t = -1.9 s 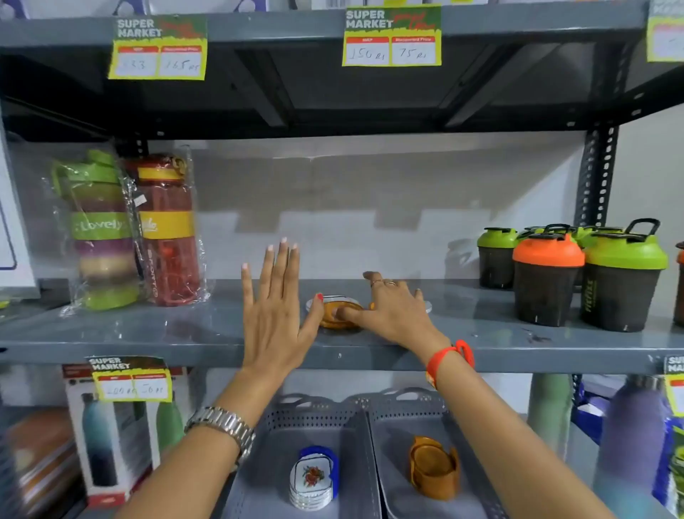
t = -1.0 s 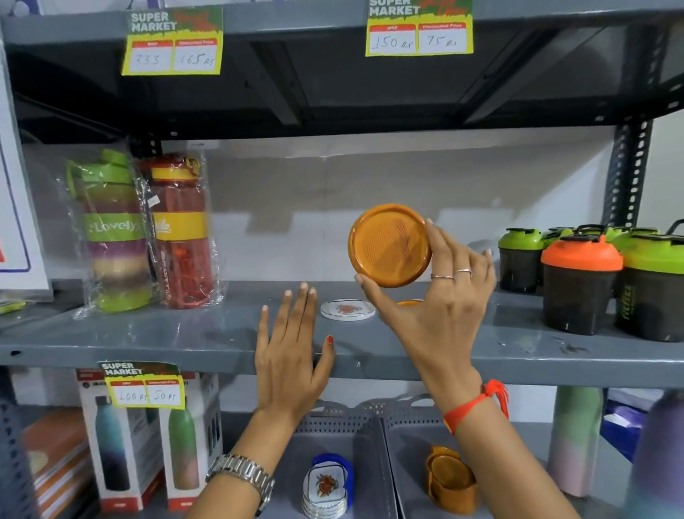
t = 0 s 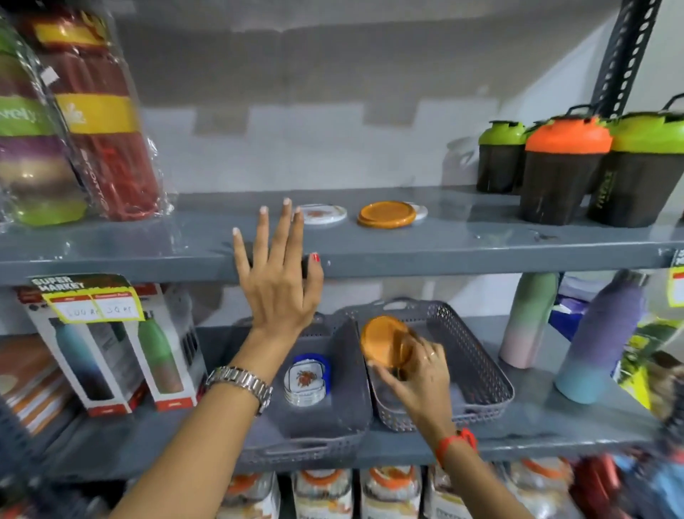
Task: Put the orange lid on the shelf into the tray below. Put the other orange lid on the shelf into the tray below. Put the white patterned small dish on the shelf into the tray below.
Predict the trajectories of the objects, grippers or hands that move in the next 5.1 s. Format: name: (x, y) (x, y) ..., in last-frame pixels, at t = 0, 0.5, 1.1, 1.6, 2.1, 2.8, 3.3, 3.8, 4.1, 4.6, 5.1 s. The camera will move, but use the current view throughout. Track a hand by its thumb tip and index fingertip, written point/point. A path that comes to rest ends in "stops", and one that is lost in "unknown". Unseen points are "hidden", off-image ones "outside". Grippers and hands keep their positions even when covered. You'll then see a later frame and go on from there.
round orange lid: (385, 340) (406, 354) (410, 353) (410, 353) (410, 353) (410, 353) hidden hidden hidden hidden hidden
round orange lid: (387, 214) (387, 214) (387, 214) (379, 211) (371, 187) (377, 220) (419, 340) (411, 354) stops
small white floral dish: (419, 212) (419, 212) (419, 212) (419, 212) (419, 212) (419, 212) (419, 212) (419, 212) (419, 212) (419, 212) (382, 209)
right hand: (372, 362)/(398, 344) (412, 357)/(427, 350) (407, 322)/(413, 317) (363, 217)/(400, 200) (346, 200)/(394, 164) (354, 266)/(413, 207) (400, 349)/(423, 345) (403, 362)/(423, 359) (411, 340)/(416, 332) (430, 206)/(428, 206) (366, 213)/(399, 202)

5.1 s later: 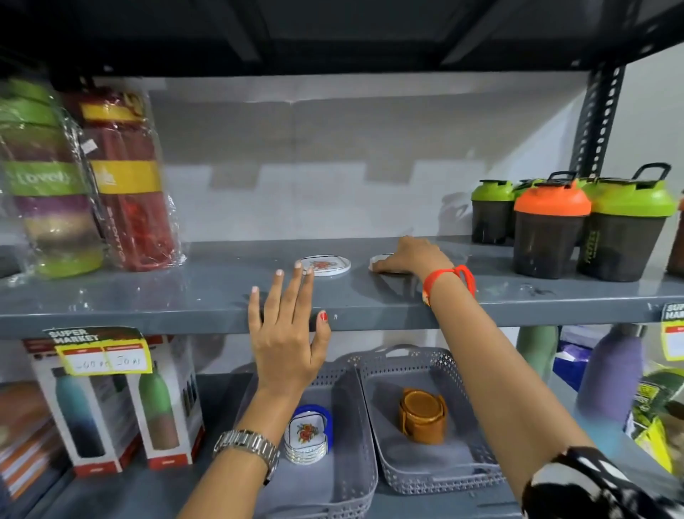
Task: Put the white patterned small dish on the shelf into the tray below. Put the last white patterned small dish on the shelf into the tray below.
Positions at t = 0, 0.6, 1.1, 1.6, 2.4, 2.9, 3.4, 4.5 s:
small white floral dish: (385, 263) (409, 208) (415, 261) (313, 427) (302, 425) stops
small white floral dish: (323, 265) (323, 265) (323, 265) (323, 265) (323, 265) (323, 265) (313, 266) (358, 209)
left hand: (320, 301)/(303, 265) (316, 303)/(304, 266) (318, 307)/(304, 268) (289, 305)/(277, 264) stops
right hand: (369, 266)/(400, 255) (374, 237)/(439, 182) (379, 302)/(429, 237) (293, 443)/(322, 424) (290, 437)/(322, 414) (326, 371)/(328, 365) (298, 258)/(331, 240) (338, 246)/(401, 190)

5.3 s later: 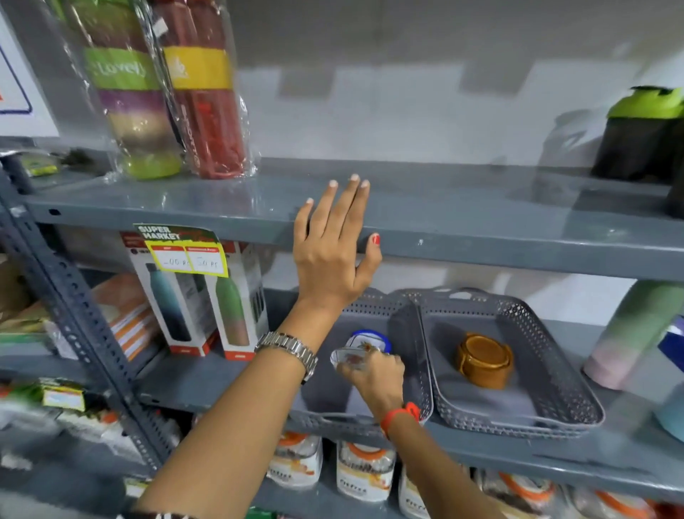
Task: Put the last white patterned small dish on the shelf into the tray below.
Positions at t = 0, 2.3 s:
small white floral dish: (351, 358) (376, 347)
right hand: (336, 361)/(358, 366) (454, 346)/(482, 324)

